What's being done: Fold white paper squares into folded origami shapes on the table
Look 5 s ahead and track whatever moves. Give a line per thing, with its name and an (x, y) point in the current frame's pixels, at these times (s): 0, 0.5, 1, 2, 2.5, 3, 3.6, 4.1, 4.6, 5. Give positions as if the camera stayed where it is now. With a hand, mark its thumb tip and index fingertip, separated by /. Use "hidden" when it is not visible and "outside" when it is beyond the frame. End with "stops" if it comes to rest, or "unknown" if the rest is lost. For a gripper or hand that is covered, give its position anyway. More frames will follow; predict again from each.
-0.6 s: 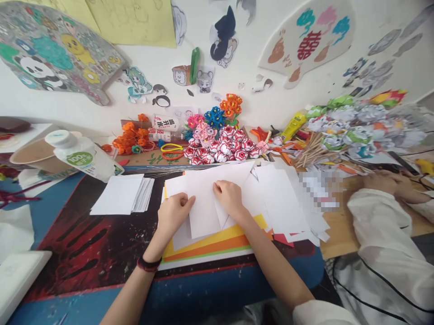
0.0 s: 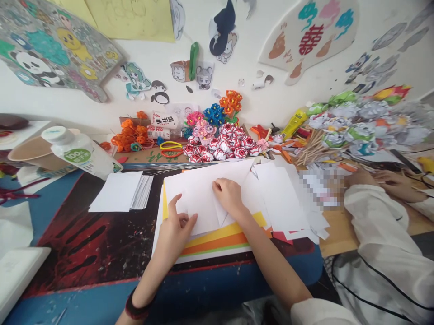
white paper strip: (201, 199) (200, 199) (200, 200) (200, 198) (201, 198) (207, 199) (210, 199) (210, 199) (202, 197) (202, 198)
left hand: (194, 215)/(183, 197) (196, 224)/(187, 203) (196, 225)/(188, 205) (195, 225)/(191, 207) (195, 224)/(194, 210) (194, 222)/(198, 208) (193, 220)/(197, 207) (194, 220)/(196, 206) (195, 211)/(191, 210) (196, 216)/(186, 228)
right hand: (215, 183)/(217, 190) (221, 223)/(214, 202) (223, 225)/(214, 203) (226, 225)/(216, 200) (226, 225)/(217, 203) (225, 225)/(220, 208) (224, 224)/(221, 209) (224, 224)/(222, 209) (225, 217)/(216, 201) (225, 218)/(215, 201)

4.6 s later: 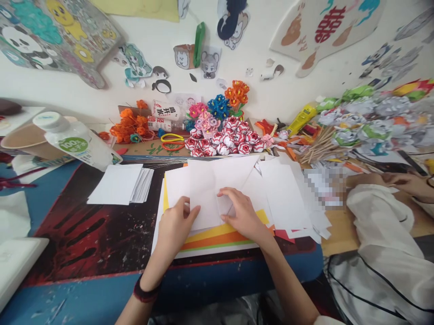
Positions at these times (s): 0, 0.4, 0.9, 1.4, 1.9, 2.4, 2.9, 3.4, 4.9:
left hand: (197, 207)/(192, 206) (197, 212)/(187, 224) (198, 211)/(187, 220) (198, 206)/(187, 216) (196, 203)/(184, 214) (195, 203)/(185, 213) (195, 203)/(184, 213) (194, 202)/(184, 214) (194, 188)/(187, 193)
right hand: (227, 214)/(219, 197) (227, 215)/(218, 198) (224, 215)/(218, 199) (225, 211)/(220, 195) (225, 210)/(219, 196) (225, 210)/(220, 197) (225, 210)/(220, 197) (221, 197)/(223, 201) (222, 184)/(222, 190)

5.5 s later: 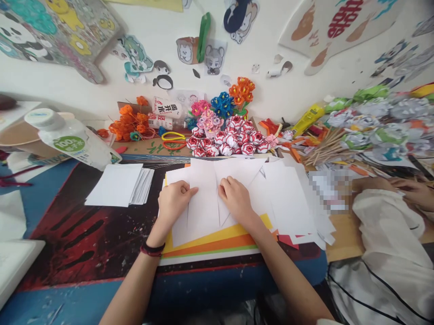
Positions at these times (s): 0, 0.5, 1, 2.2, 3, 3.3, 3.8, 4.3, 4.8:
white paper square: (232, 186) (232, 185) (232, 186) (233, 185) (234, 190) (243, 191) (227, 197) (237, 213) (237, 215)
white paper strip: (203, 193) (203, 193) (203, 193) (191, 188) (186, 174) stops
left hand: (196, 188)/(188, 194) (195, 187)/(188, 194) (195, 187)/(188, 193) (184, 183)/(184, 176) (218, 201)/(219, 200) (227, 197)/(226, 198) (223, 199)/(218, 200) (210, 191)/(210, 196) (211, 192)/(211, 196)
right hand: (222, 187)/(223, 190) (222, 187)/(223, 190) (223, 187)/(223, 190) (219, 199)/(222, 185) (234, 213)/(227, 199) (263, 209)/(257, 190) (237, 190)/(232, 187) (220, 191)/(217, 185) (219, 191)/(223, 188)

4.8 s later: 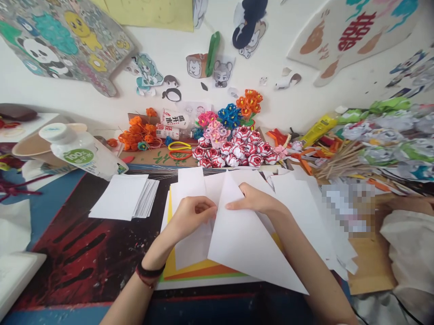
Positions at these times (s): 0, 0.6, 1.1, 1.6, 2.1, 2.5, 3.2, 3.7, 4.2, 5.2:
white paper square: (245, 237) (246, 238) (245, 239) (246, 230) (246, 226) (241, 208) (226, 189) (236, 208) (225, 214) (235, 258)
white paper strip: (192, 188) (192, 188) (192, 188) (192, 188) (192, 188) (192, 188) (192, 188) (192, 188) (192, 191) (192, 198)
left hand: (217, 209)/(217, 212) (218, 212)/(218, 214) (216, 213)/(218, 216) (204, 202)/(205, 207) (205, 199)/(197, 214) outside (210, 201)/(196, 183) (202, 200)/(217, 196) (189, 197)/(200, 180) (180, 195)/(153, 170)
right hand: (227, 208)/(230, 203) (229, 214)/(228, 207) (227, 215)/(228, 209) (234, 201)/(240, 190) (236, 199)/(237, 195) (247, 179)/(243, 176) (249, 179)/(241, 171) (277, 164)/(238, 162) (245, 204)/(234, 171) (214, 206)/(211, 184)

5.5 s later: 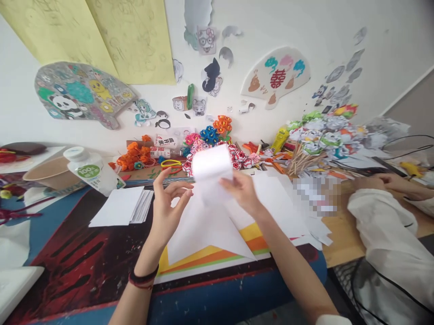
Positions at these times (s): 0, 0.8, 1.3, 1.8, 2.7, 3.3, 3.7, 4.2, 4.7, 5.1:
white paper square: (217, 226) (215, 224) (214, 225) (211, 212) (184, 188) (198, 191) (201, 195) (198, 190) (199, 203) (197, 203)
white paper strip: (212, 173) (297, 204) hidden hidden hidden hidden hidden hidden hidden hidden
left hand: (191, 192)/(174, 170) (197, 215)/(204, 205) (206, 228)/(209, 207) (206, 223)/(204, 225) (193, 198)/(193, 204) (177, 187)/(177, 191) (175, 158)/(169, 160) (183, 192)/(181, 192) unknown
right hand: (222, 181)/(218, 175) (293, 202)/(296, 191) (222, 197)/(213, 185) (219, 178)/(216, 174) (191, 200)/(198, 179) (202, 192)/(203, 193) (228, 178)/(225, 174) (221, 186)/(219, 177) (219, 191)/(219, 183) (219, 189)/(217, 187)

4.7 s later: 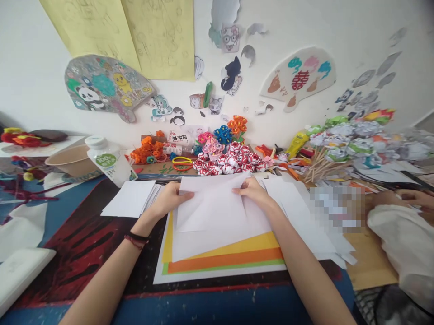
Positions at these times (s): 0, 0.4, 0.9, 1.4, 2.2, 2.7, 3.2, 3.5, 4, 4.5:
white paper square: (212, 201) (211, 201) (211, 200) (216, 201) (217, 202) (218, 201) (220, 205) stops
right hand: (233, 191)/(232, 183) (232, 190)/(231, 187) (231, 191)/(229, 194) (228, 196)/(224, 198) (224, 206)/(218, 188) (225, 208)/(218, 189) (248, 199)/(238, 182) (256, 244)/(237, 230) (250, 242)/(236, 227) (249, 241)/(235, 225)

